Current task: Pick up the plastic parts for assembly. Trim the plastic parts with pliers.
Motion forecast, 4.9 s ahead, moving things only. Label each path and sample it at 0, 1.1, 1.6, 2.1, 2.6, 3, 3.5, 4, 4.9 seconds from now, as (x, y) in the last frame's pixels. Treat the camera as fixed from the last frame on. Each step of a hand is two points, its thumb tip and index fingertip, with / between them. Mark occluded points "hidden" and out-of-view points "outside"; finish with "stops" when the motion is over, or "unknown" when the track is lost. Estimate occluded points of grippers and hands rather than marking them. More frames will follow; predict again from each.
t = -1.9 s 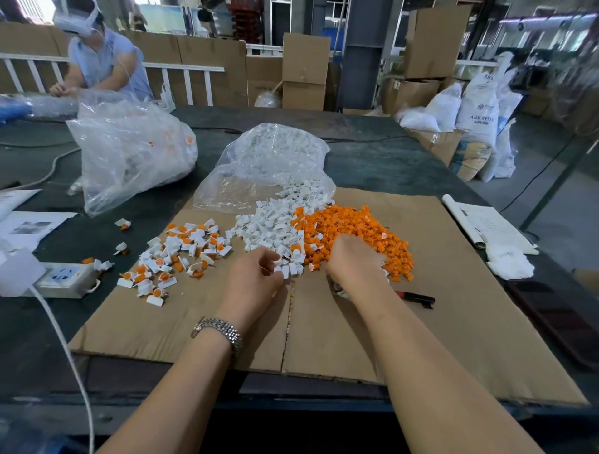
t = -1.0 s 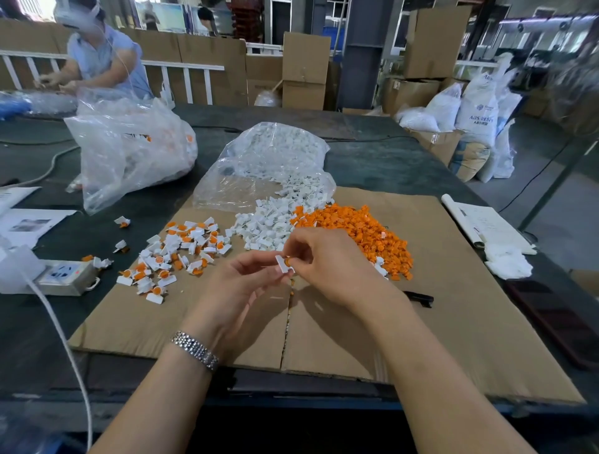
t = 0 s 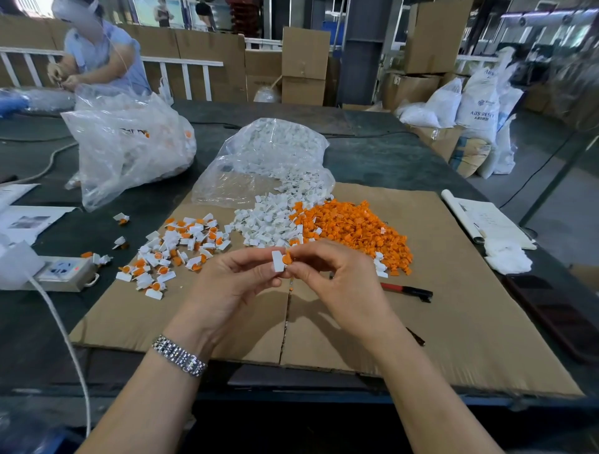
pliers with red and black handles: (378, 289) (378, 289) (365, 283) (355, 265) (306, 271) (294, 262) (319, 277) (350, 293) (350, 293)
small white plastic part: (278, 261) (278, 262) (271, 253) (264, 249) (261, 241) (259, 246) (230, 258) hidden hidden
small orange plastic part: (286, 259) (286, 265) (280, 256) (274, 251) (270, 243) (267, 246) (235, 252) hidden hidden
left hand: (276, 269)/(284, 253) (283, 272)/(285, 263) (275, 263)/(277, 253) (272, 256)/(272, 248) (269, 246)/(268, 241) (263, 252)/(263, 248) (228, 249)/(230, 247) (278, 248)/(282, 242) (284, 259)/(285, 258)
right hand: (293, 266)/(288, 251) (293, 270)/(288, 258) (339, 288)/(361, 265) (342, 270)/(356, 283) (282, 265)/(292, 286) (268, 257)/(281, 282) (291, 281)/(319, 284) (309, 260)/(316, 256) (297, 240)/(296, 247)

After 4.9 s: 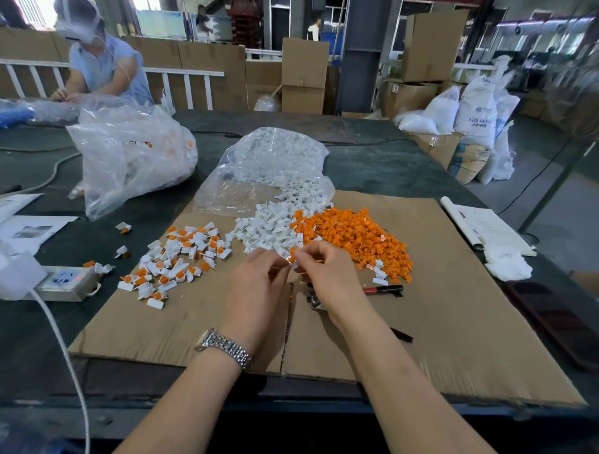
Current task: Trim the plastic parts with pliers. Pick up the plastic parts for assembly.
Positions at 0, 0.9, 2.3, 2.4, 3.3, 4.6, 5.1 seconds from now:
pliers with red and black handles: (348, 301) (348, 301) (348, 301) (348, 301) (348, 301) (348, 301) (308, 276)
small white plastic part: (288, 262) (281, 263) (277, 282) (276, 282) (275, 276) (266, 275) (250, 254)
small orange plastic part: (294, 252) (287, 258) (286, 275) (286, 276) (283, 274) (273, 270) (257, 251)
left hand: (284, 268)/(285, 268) (284, 268)/(284, 253) (279, 278)/(279, 281) (279, 278)/(280, 282) (275, 278)/(274, 279) (269, 275)/(268, 269) (255, 253)/(252, 254)
right hand: (296, 249)/(296, 257) (289, 254)/(295, 258) (288, 281)/(283, 265) (287, 282)/(282, 268) (285, 282)/(282, 266) (347, 309)/(348, 290) (299, 279)/(302, 299)

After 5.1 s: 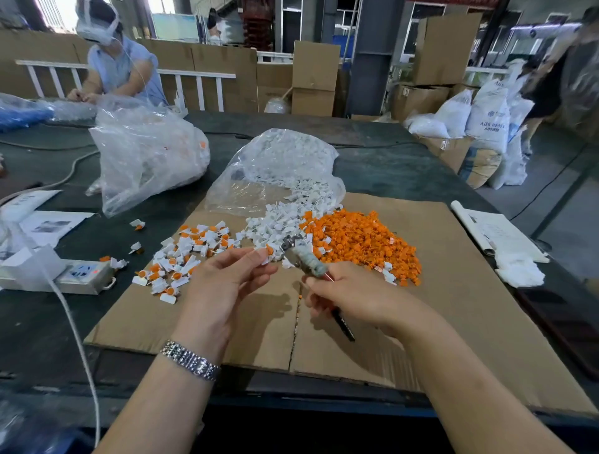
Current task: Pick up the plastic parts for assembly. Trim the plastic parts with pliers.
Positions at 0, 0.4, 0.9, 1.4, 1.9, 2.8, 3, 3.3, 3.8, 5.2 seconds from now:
pliers with red and black handles: (319, 275) (307, 277) (306, 284) (338, 303) (345, 304) stops
small white plastic part: (262, 252) (262, 251) (262, 255) (218, 263) hidden hidden hidden hidden hidden hidden
small orange plastic part: (270, 250) (270, 250) (269, 254) (222, 269) hidden hidden hidden hidden hidden hidden
small white plastic part: hidden hidden hidden hidden (275, 248) (285, 263) (288, 266) (288, 262) (285, 263) (285, 273)
small orange plastic part: hidden hidden hidden hidden hidden (303, 254) (298, 259) (295, 259) (294, 262) (293, 277)
left hand: (268, 251)/(264, 252) (266, 250)/(262, 251) (266, 257)/(261, 257) (213, 261)/(216, 261) (277, 255)/(272, 249) (281, 274)/(288, 260) (284, 278)/(293, 265) (286, 275)/(290, 261) (284, 274)/(288, 258) (289, 282)/(286, 277)
right hand: (310, 278)/(311, 298) (293, 283)/(297, 300) (286, 282)/(298, 301) (314, 317)/(328, 294) (328, 267)/(338, 265) (308, 257)/(306, 253) (304, 256)/(300, 255) (298, 259)/(294, 258) (295, 272)/(293, 250) (306, 294)/(309, 256)

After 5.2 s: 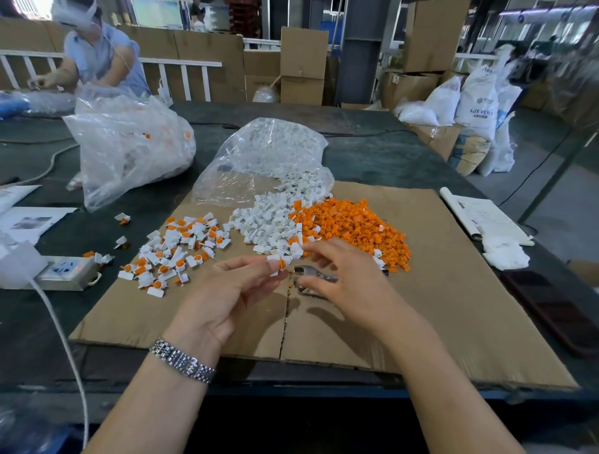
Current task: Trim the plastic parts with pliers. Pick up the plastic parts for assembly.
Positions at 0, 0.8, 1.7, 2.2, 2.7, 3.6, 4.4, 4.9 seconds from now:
pliers with red and black handles: (334, 287) (322, 269) (308, 269) (330, 292) (335, 295) stops
small white plastic part: (274, 261) (261, 246) (262, 246) (217, 252) hidden hidden hidden hidden
small orange plastic part: (282, 265) (268, 246) (269, 244) (222, 256) hidden hidden hidden hidden
small orange plastic part: hidden hidden hidden hidden hidden (293, 248) (289, 255) (286, 260)
left hand: (278, 270)/(275, 266) (264, 249)/(262, 248) (266, 248)/(261, 248) (214, 250)/(215, 247) (284, 255)/(281, 244) (276, 271)/(275, 247) (271, 262)/(275, 252) (282, 273)/(282, 259)
right hand: (296, 281)/(298, 243) (309, 278)/(313, 288) (286, 271)/(298, 289) (309, 308)/(322, 286) (321, 253)/(318, 247) (300, 249)/(292, 242) (286, 254)/(283, 254) (288, 257)/(284, 257)

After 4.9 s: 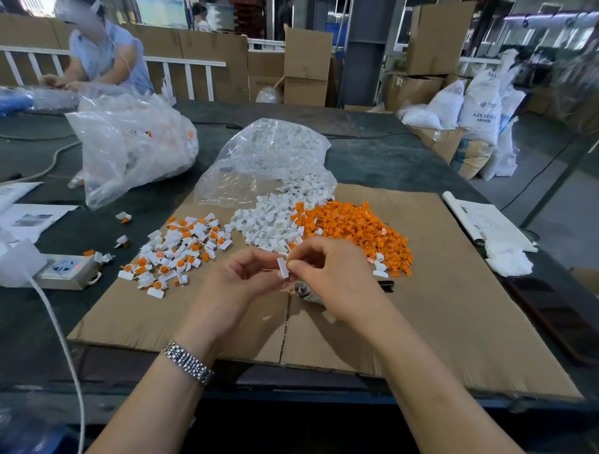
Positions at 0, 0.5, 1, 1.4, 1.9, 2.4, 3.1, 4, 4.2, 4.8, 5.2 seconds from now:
pliers with red and black handles: (337, 301) (337, 301) (337, 301) (337, 301) (337, 301) (337, 301) (336, 284) (297, 275) (295, 273) (329, 300) (330, 307)
small white plastic part: (283, 268) (278, 262) (277, 261) (280, 261) (280, 262) (281, 265) (265, 260) (256, 240) (256, 239) (264, 247) (253, 254)
small orange plastic part: (288, 263) (287, 260) (286, 261) (286, 265) (288, 262) (287, 265) (270, 258) (263, 239) (263, 240) (270, 244) (259, 256)
left hand: (284, 276)/(284, 262) (278, 276)/(285, 257) (280, 276)/(288, 256) (279, 267)/(287, 268) (282, 263)/(288, 262) (286, 265)/(285, 264) (267, 259)/(269, 259) (258, 240)/(260, 243) (258, 241)/(258, 244) (259, 242)/(266, 243) (248, 249)/(251, 248)
right hand: (290, 261)/(286, 260) (292, 266)/(284, 251) (288, 272)/(288, 255) (285, 273)/(285, 260) (291, 271)/(287, 251) (285, 276)/(284, 250) (331, 289)/(338, 288) (274, 270)/(282, 286) (269, 266)/(280, 287) (306, 310)/(330, 288) (314, 258)/(318, 266)

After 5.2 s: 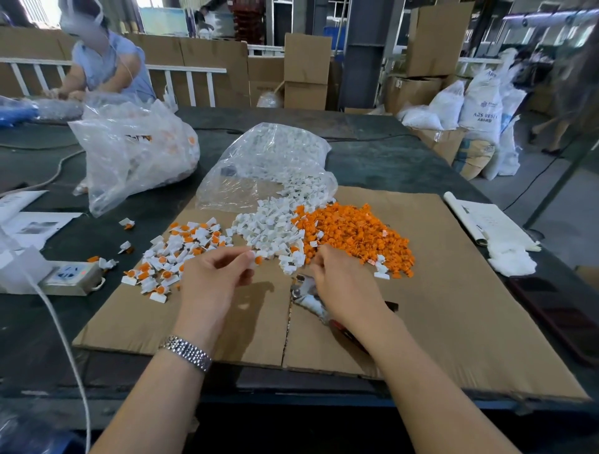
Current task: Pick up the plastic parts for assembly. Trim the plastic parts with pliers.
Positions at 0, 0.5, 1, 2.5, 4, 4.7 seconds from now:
small white plastic part: hidden hidden (281, 268) (271, 251) (274, 261) (271, 263)
small orange plastic part: hidden hidden (314, 250) (282, 250) (283, 264) (280, 267)
left hand: (249, 253)/(252, 252) (284, 257)/(286, 252) (279, 268)/(277, 266) (275, 264)/(278, 240) (280, 268)/(280, 263) (277, 273)/(277, 267)
right hand: (314, 261)/(318, 269) (297, 257)/(302, 252) (314, 251)/(312, 254) (287, 257)/(283, 238) (284, 267)/(278, 253) (287, 280)/(289, 251)

